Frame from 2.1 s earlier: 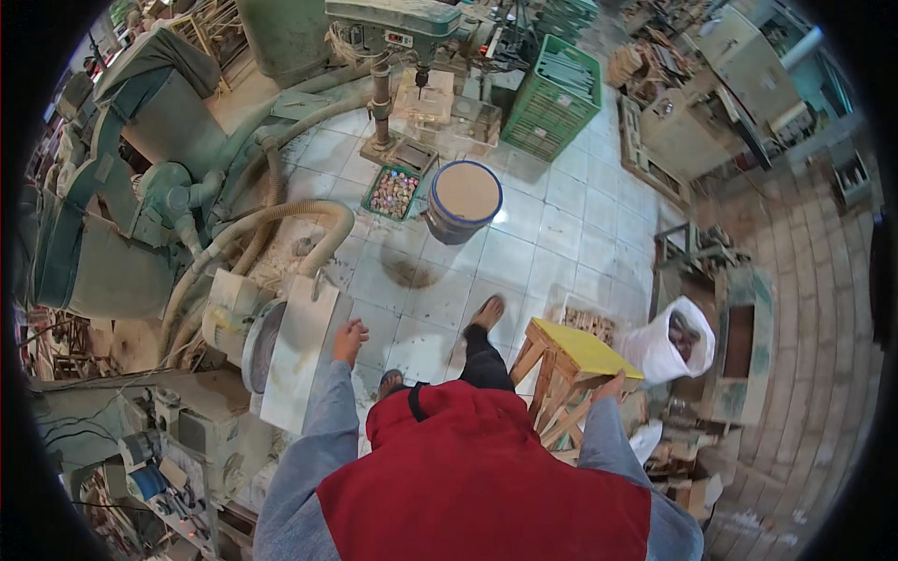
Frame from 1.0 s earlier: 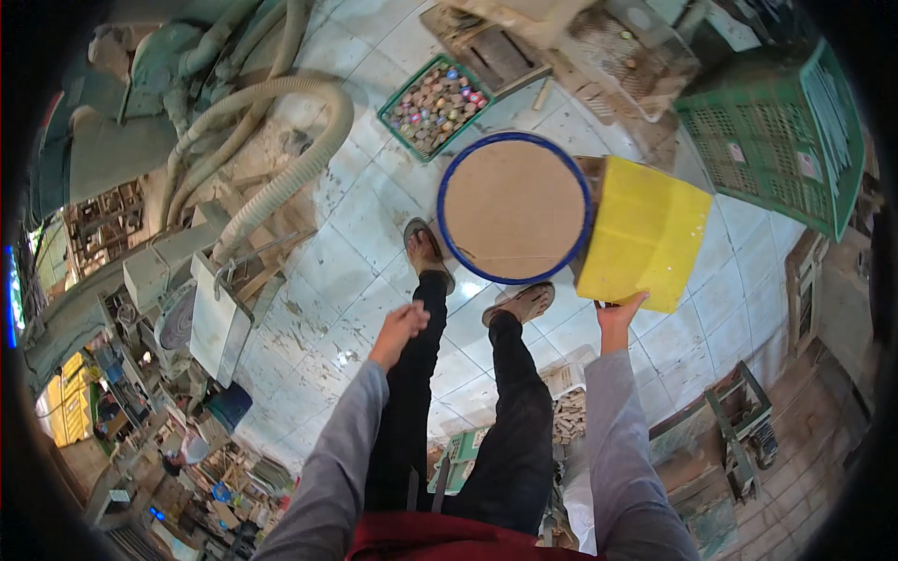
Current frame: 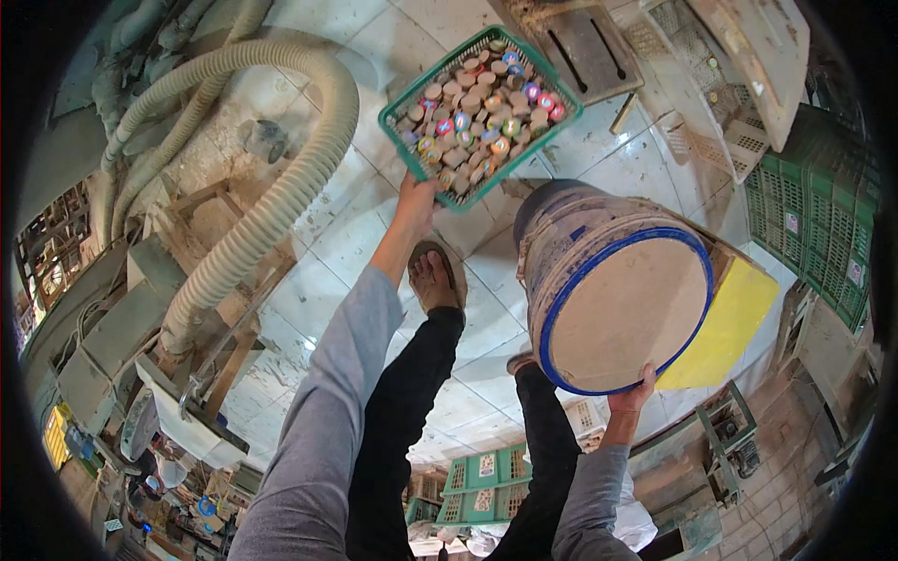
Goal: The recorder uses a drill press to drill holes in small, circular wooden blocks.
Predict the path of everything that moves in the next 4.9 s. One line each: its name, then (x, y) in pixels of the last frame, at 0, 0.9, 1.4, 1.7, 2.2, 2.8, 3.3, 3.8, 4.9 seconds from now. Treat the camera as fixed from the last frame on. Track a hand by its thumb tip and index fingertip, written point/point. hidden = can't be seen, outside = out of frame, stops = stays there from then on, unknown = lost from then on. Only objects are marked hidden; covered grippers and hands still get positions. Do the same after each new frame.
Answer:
wooden stool with yellow seat: (730, 316) (730, 316) (730, 316) (730, 316) (730, 316) (670, 279) (653, 314) (656, 249) (727, 293)
bucket with blue-rimmed lid: (615, 292) (557, 211) (553, 114) (582, 129) stops
green basket of wooden discs: (480, 116) (208, 224) (405, 161) (443, 113) (441, 86) stops
left hand: (442, 183)/(435, 161) (275, 381)/(245, 333) (381, 308)/(349, 258) (405, 250)/(374, 209) (571, 401)/(557, 372) (663, 261)/(632, 227) (647, 291)/(627, 279) (627, 276)/(614, 256) (675, 286)/(665, 248)
right hand: (649, 368)/(640, 345) (572, 307)/(577, 279) (437, 214)/(459, 186) (529, 325)/(528, 303) (761, 315)/(754, 317) (706, 232)/(710, 213) (662, 219)/(665, 214) (633, 220)/(645, 210) (804, 135)/(781, 134)

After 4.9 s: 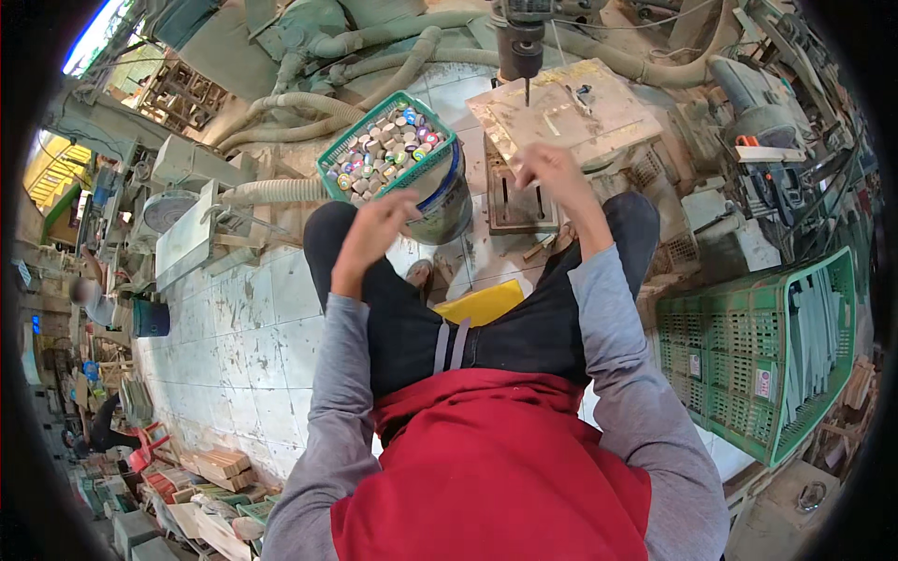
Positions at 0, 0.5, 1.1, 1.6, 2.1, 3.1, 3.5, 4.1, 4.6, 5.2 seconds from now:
left hand: (407, 214)/(418, 210) (363, 133)/(376, 125) (386, 140)/(382, 138) (427, 155)/(416, 152) (432, 106)/(433, 104) (518, 135)/(511, 106) (527, 132)/(520, 117) (536, 125)/(525, 109) stops
right hand: (519, 162)/(512, 171) (621, 125)/(608, 122) (629, 126)/(620, 124) (631, 129)/(623, 127) (632, 129)/(622, 127) (649, 138)/(639, 136) (646, 138)/(636, 135) outside unknown

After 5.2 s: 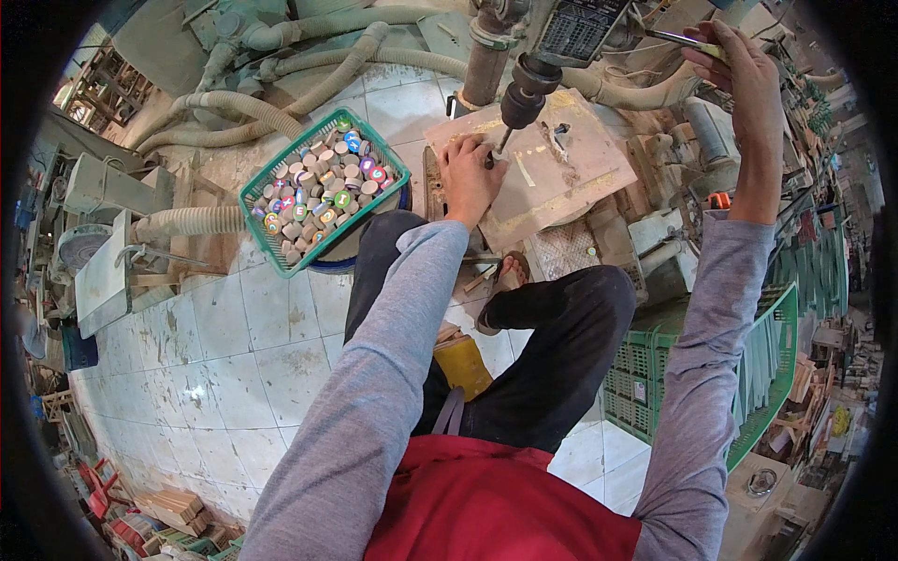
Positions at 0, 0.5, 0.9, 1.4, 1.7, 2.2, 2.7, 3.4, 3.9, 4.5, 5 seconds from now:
drill press feed handle: (690, 45) (685, 56) (673, 73) (673, 75) (673, 74) (674, 75) (673, 74) hidden hidden hidden hidden
right hand: (725, 31)/(704, 23) (719, 48)/(700, 43) (700, 81)/(684, 97) (713, 84)/(690, 84) (717, 85)/(695, 83) (720, 84)/(698, 94) (719, 85)/(697, 92) (738, 98)/(702, 67) (690, 210)/(684, 205) (656, 173)/(645, 168) (653, 177)/(643, 173)

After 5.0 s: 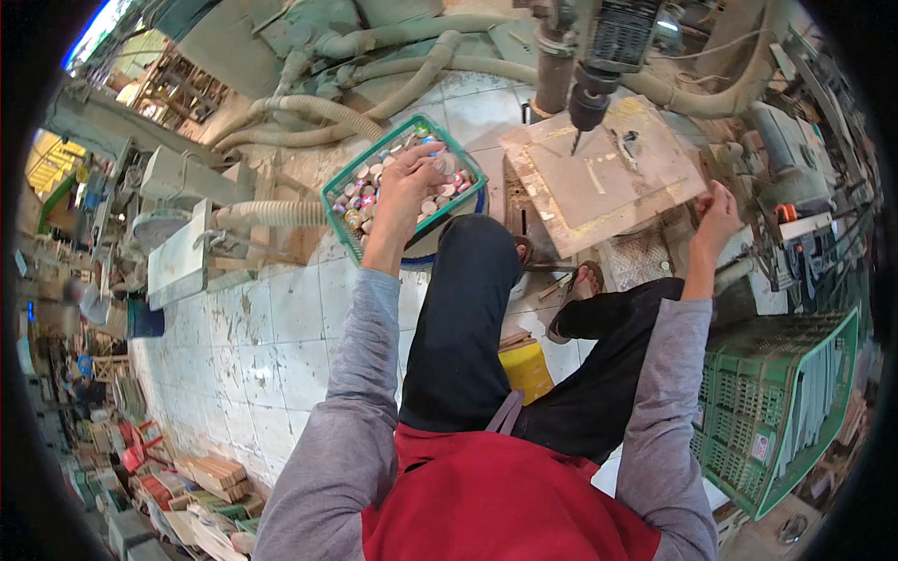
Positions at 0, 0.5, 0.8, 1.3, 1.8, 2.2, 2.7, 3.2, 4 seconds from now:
drill press feed handle: hidden hidden hidden hidden hidden (724, 10) (738, 34) (737, 40) (729, 80)
small round wooden block: (445, 163) (564, 170) (565, 171) (568, 164) stops
left hand: (441, 165)/(446, 149) (556, 165)/(553, 161) (563, 178)/(554, 158) (572, 174)/(562, 156) (575, 172)/(563, 154) (575, 171)/(563, 157) stops

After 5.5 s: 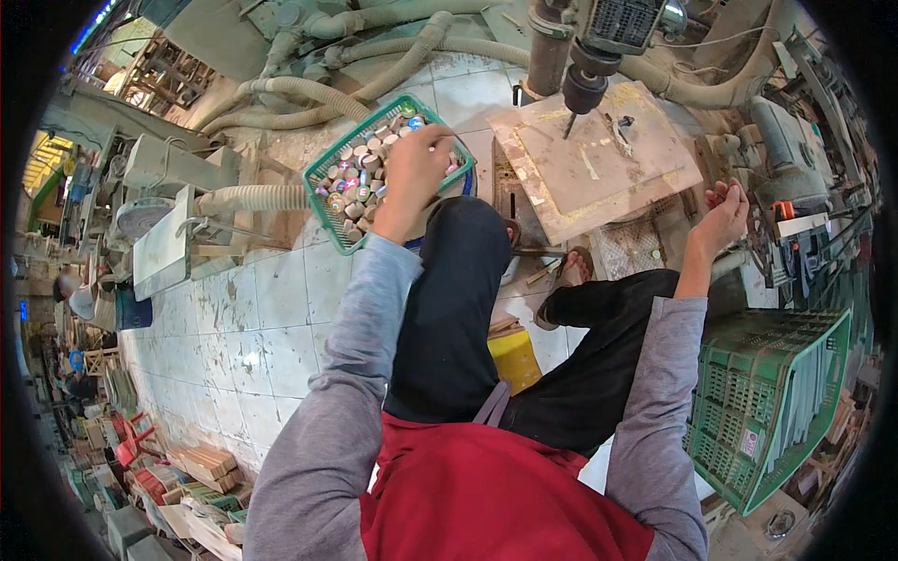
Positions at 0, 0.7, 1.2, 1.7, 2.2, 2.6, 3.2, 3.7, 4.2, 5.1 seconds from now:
small round wooden block: hidden hidden hidden (529, 159) (554, 160) (553, 158) (553, 155) (559, 144) stops
left hand: (451, 139)/(451, 133) (424, 159)/(409, 147) (528, 145)/(519, 142) (542, 163)/(531, 160) (548, 171)/(540, 159) (558, 170)/(538, 157) (556, 169)/(548, 150) (564, 155)/(552, 138) stops
right hand: (736, 189)/(730, 179) (723, 181)/(716, 175) (723, 183)/(715, 175) (716, 175)/(709, 168) (715, 175)/(707, 169) (713, 180)/(705, 172) (714, 182)/(705, 175) (715, 176)/(707, 168) unknown

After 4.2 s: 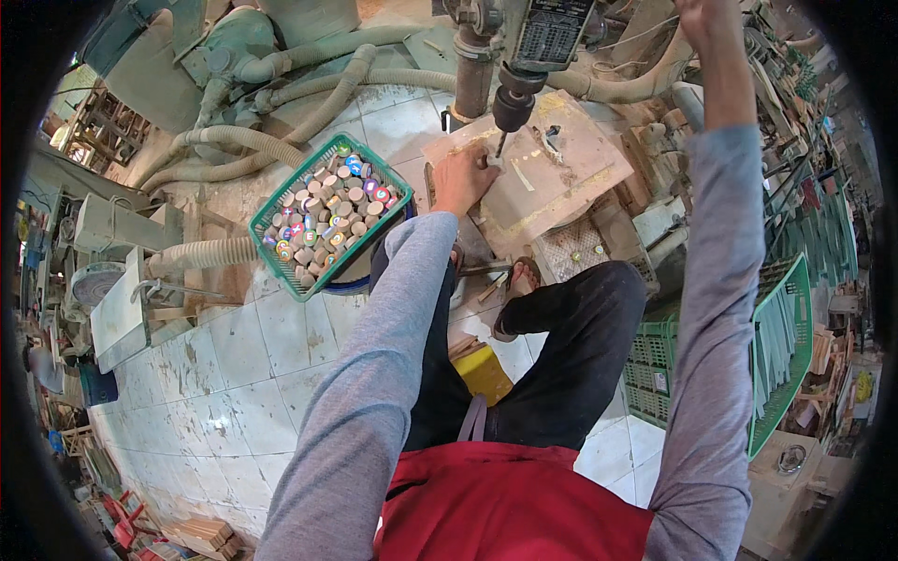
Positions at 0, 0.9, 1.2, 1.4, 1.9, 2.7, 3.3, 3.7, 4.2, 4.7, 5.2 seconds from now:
drill press feed handle: hidden (665, 18) (667, 24) (667, 30) (666, 58) hidden hidden hidden hidden hidden hidden
small round wooden block: hidden hidden hidden hidden hidden hidden hidden hidden hidden (354, 183) (489, 175)
left hand: (497, 171)/(483, 159) (503, 173)/(486, 158) (502, 173)/(486, 159) (501, 172)/(485, 160) (498, 173)/(485, 164) (501, 173)/(483, 163) (553, 196)/(545, 168) (353, 157)/(359, 160) (339, 219)/(338, 211) (367, 189)/(361, 171) (490, 180)/(478, 167)
right hand: outside outside (712, 1)/outside (716, 14)/outside (715, 63)/(699, 38) (669, 158)/(654, 146) (677, 194)/(677, 190) (668, 182)/(664, 176) (657, 177)/(649, 169) (649, 172)/(644, 167) (647, 175)/(639, 168)

